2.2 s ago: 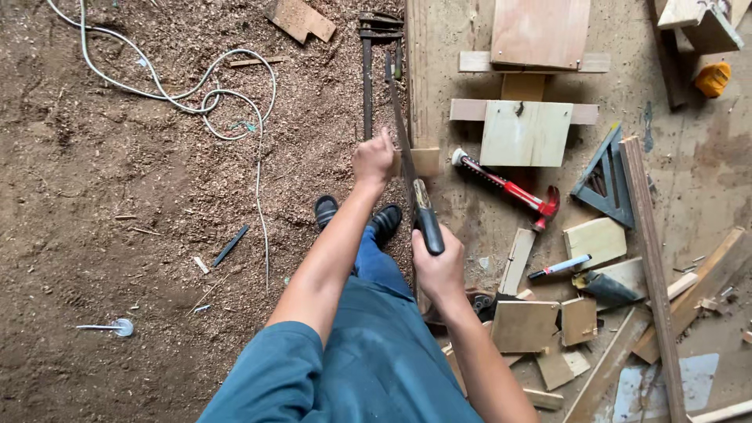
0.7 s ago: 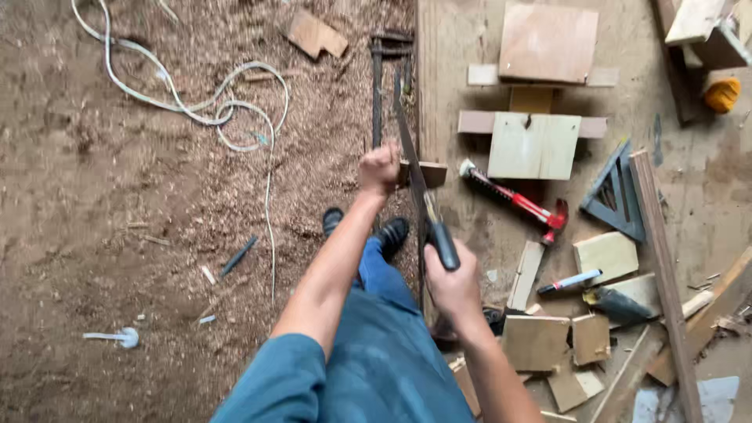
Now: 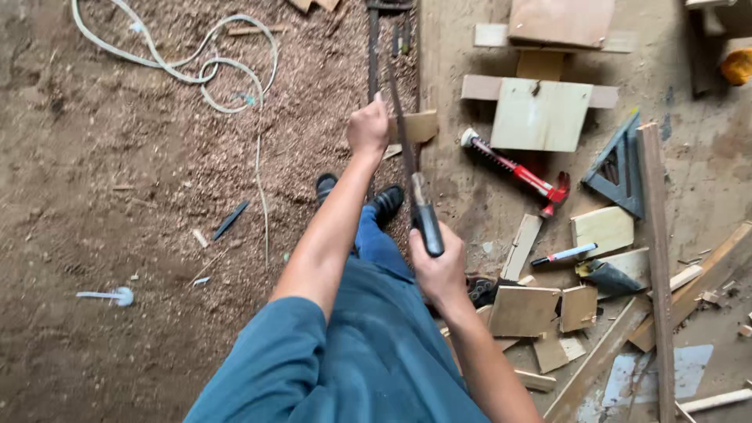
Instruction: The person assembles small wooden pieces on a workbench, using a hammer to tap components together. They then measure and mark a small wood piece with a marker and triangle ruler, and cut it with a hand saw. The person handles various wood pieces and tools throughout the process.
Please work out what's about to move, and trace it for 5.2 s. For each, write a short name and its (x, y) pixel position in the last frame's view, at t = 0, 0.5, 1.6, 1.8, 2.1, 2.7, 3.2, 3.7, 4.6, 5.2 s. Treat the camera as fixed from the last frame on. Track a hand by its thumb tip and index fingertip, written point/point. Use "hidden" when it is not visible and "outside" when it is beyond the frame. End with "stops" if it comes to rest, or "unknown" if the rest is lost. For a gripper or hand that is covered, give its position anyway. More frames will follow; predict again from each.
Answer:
hand saw with black handle: (409, 162) (413, 164) (416, 163) (413, 156) (419, 148) (424, 151) (419, 165) (413, 168) (418, 185) (422, 169)
small thin plywood piece: (411, 127) (416, 137) (422, 159) (419, 154) (424, 153) (425, 143) (418, 143) (409, 135) (414, 138) (424, 144)
left hand: (378, 100)/(380, 117) (384, 105)/(389, 135) (391, 126)/(394, 146) (393, 126)/(394, 147) (400, 162)/(401, 151) (391, 155)/(397, 148) (385, 145)/(394, 141) (382, 128)/(381, 136) (384, 119)/(390, 135) (389, 124)/(393, 134)
right hand: (417, 237)/(421, 240) (422, 226)/(425, 233) (422, 229)/(424, 236) (421, 225)/(423, 229) (424, 227)/(427, 232) (425, 237)/(426, 240) (425, 246)/(427, 248) (425, 249)/(427, 249) (429, 258)/(431, 258) (421, 237)/(424, 239)

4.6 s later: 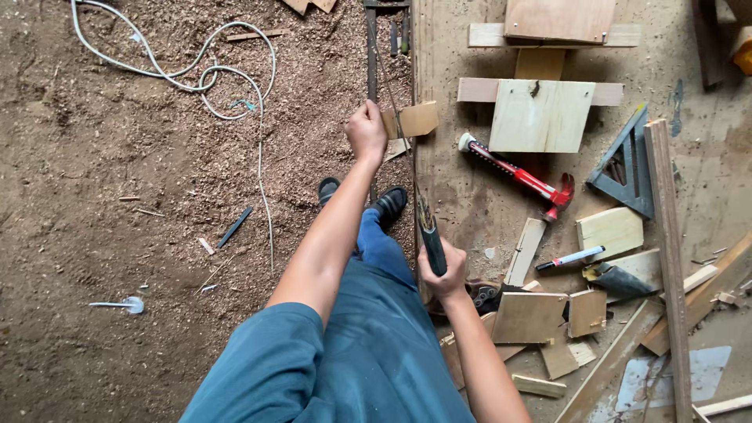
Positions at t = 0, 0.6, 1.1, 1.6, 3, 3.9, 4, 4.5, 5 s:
hand saw with black handle: (410, 167) (413, 150) (500, 175) (644, 236) (650, 287) (608, 206) (608, 206) (629, 257) (408, 165)
small thin plywood piece: (408, 121) (418, 126) (401, 149) (441, 217) (490, 260) (537, 333) (533, 342) (413, 203) (380, 129)
left hand: (375, 103)/(383, 120) (380, 108)/(386, 118) (373, 118)/(375, 133) (407, 173)/(404, 191) (502, 201)/(475, 221) (485, 326)/(496, 335) (478, 335)/(495, 345) (389, 202)/(384, 189) (368, 129)/(366, 119)
right hand: (426, 243)/(428, 242) (417, 221)/(420, 223) (496, 296)/(496, 300) (531, 268)/(578, 276) (554, 269)/(511, 272) (502, 252)/(527, 249) (500, 252)/(522, 246) (549, 288)/(546, 296) (404, 262)/(405, 273)

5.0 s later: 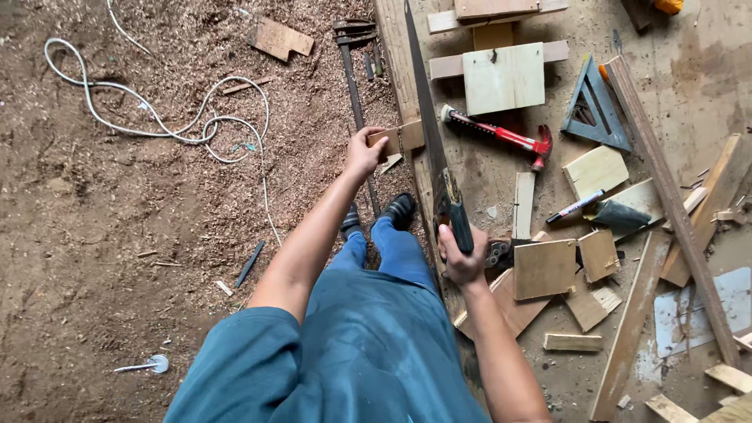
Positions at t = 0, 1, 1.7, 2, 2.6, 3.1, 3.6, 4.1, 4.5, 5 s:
hand saw with black handle: (434, 141) (424, 139) (427, 138) (433, 128) (439, 131) (418, 157) (412, 126) (414, 109) (413, 119) (413, 124)
small thin plywood piece: (397, 139) (413, 128) (422, 111) (435, 100) (433, 85) (398, 119) (411, 118) (400, 137) (392, 149) (392, 151)
left hand: (387, 139)/(383, 132) (394, 131)/(393, 123) (393, 109)/(395, 107) (405, 103)/(407, 102) (403, 89)/(401, 92) (372, 108)/(376, 119) (375, 95)/(387, 114) (381, 113)/(388, 134) (392, 133)/(386, 144) (386, 145)/(386, 152)
right hand: (442, 228)/(444, 240) (439, 211)/(444, 223) (440, 211)/(442, 219) (440, 207)/(441, 215) (443, 203)/(446, 214) (426, 216)/(433, 226) (421, 186)/(426, 199) (422, 108)/(427, 121) (424, 109)/(431, 120) (429, 135)/(439, 141)

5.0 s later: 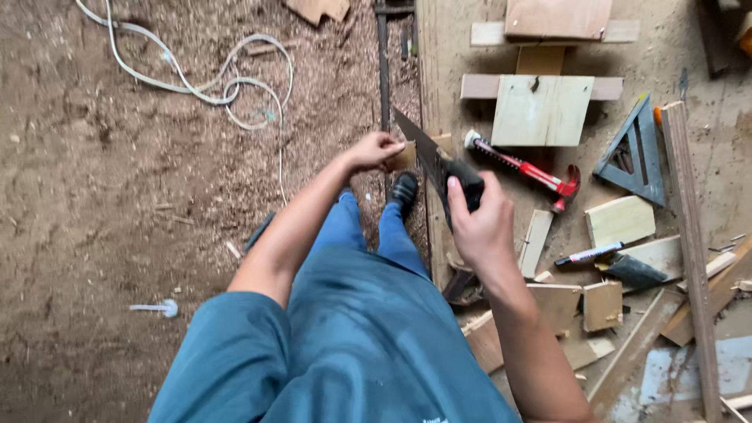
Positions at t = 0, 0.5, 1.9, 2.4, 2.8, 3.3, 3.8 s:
hand saw with black handle: (435, 162) (436, 125) (435, 118) (436, 139) (405, 167) (414, 140) (431, 308)
small thin plywood piece: (409, 155) (423, 142) (411, 149) (415, 150) (390, 138) (362, 153) (399, 231)
left hand: (403, 149)/(402, 155) (416, 147)/(407, 144) (411, 151)/(401, 148) (411, 150)/(400, 147) (389, 141)/(379, 139) (356, 153)/(359, 150) (401, 226)/(403, 223)
right hand: (453, 183)/(463, 186) (449, 143)/(457, 151) (456, 119)/(462, 137) (457, 157)/(464, 165) (423, 199)/(430, 200) (443, 206)/(454, 202) (398, 381)/(425, 379)

